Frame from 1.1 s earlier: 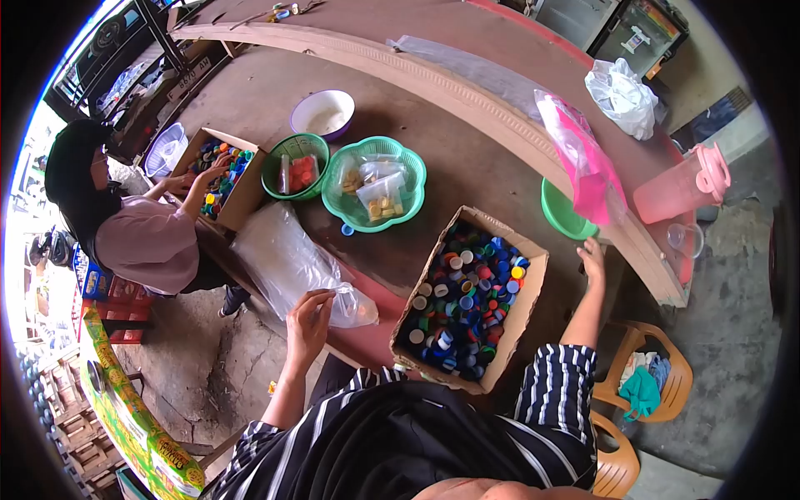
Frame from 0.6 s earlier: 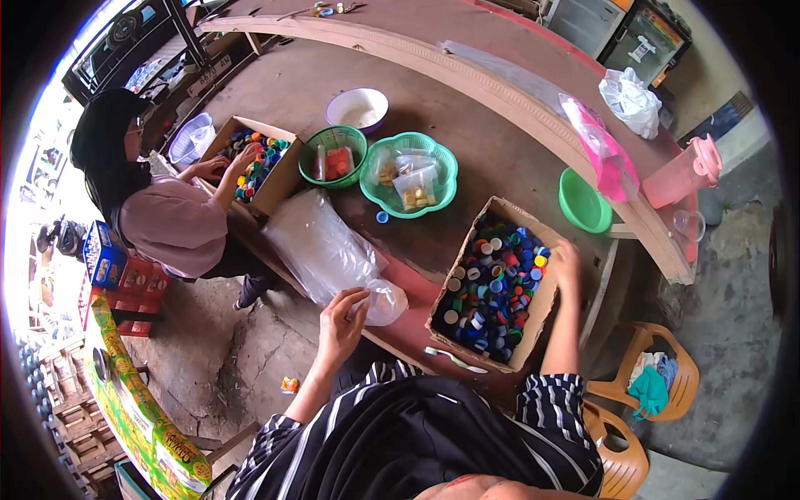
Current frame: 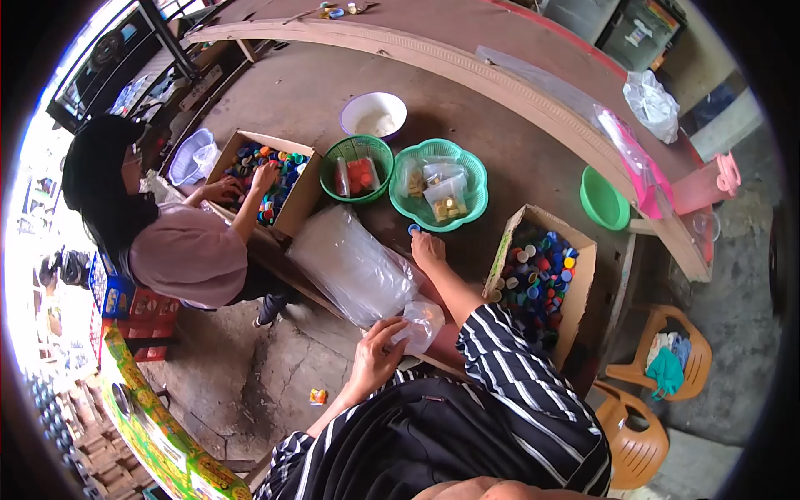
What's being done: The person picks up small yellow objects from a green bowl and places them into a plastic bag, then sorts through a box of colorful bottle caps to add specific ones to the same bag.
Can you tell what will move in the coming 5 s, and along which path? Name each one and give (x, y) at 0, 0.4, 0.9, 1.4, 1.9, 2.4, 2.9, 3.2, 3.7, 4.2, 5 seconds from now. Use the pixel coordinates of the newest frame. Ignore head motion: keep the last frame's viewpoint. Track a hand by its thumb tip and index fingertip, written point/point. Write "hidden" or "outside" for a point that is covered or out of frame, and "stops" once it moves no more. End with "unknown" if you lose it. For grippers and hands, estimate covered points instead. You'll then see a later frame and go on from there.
small clear plastic bag with yellow pieces: (420, 325) (420, 315) (466, 310) (484, 288) (495, 287) (491, 284) (463, 292) (465, 293) (470, 293) (471, 297) (490, 293)
yellow bottle cap: (569, 262) (569, 262) (569, 262) (569, 262) (569, 262) (569, 262) (569, 262) hidden hidden hidden (565, 289)
left hand: (406, 341)/(405, 321) (400, 323)/(404, 304) (453, 314)/(465, 289) (468, 294)/(477, 269) (481, 294)/(490, 268) (494, 300)/(482, 270) (486, 301)/(482, 295) (482, 304)/(481, 299) (484, 305)/(485, 300) (488, 306)/(488, 301) (497, 302)/(485, 299)
right hand: (411, 238)/(413, 236) (426, 246)/(429, 244) (584, 271)/(587, 272) (604, 206)/(605, 197) (607, 231)/(605, 218) (599, 340)/(601, 335) (564, 344)/(571, 336) (559, 352)/(563, 346) (568, 354)/(567, 353) (569, 359)/(572, 355) (578, 312)/(582, 302)

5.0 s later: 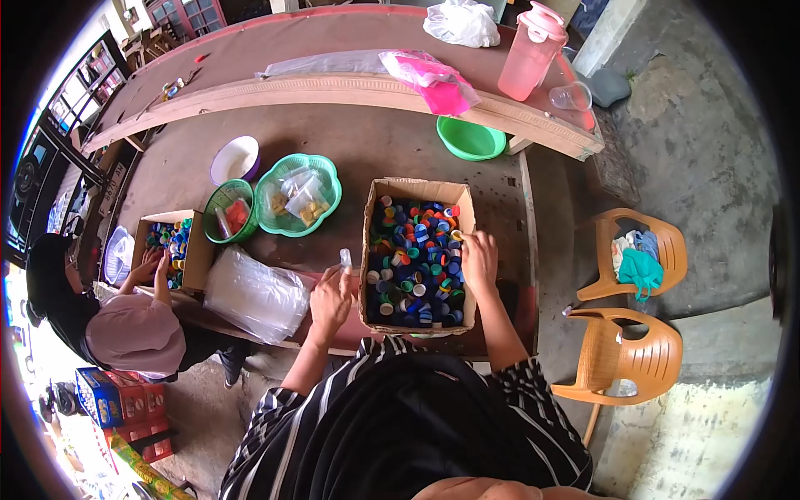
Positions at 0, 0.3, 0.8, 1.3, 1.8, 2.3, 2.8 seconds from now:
small clear plastic bag with yellow pieces: (342, 266) (342, 284) (346, 282) (339, 287) (346, 286) (356, 288) (357, 290)
yellow bottle cap: (456, 235) (456, 222) (345, 279) hidden hidden hidden hidden
left hand: (349, 271)/(346, 274) (332, 283)/(331, 279) (337, 289)/(339, 262) (325, 292)/(328, 267) (336, 289)/(337, 266) (345, 292)/(346, 270) (348, 293)/(347, 271)
right hand: (465, 249)/(464, 238) (456, 232)/(456, 233) (354, 286)/(346, 279) (444, 242)/(442, 233) (434, 248)/(435, 234) (440, 248)/(440, 244) (438, 249)/(442, 245)

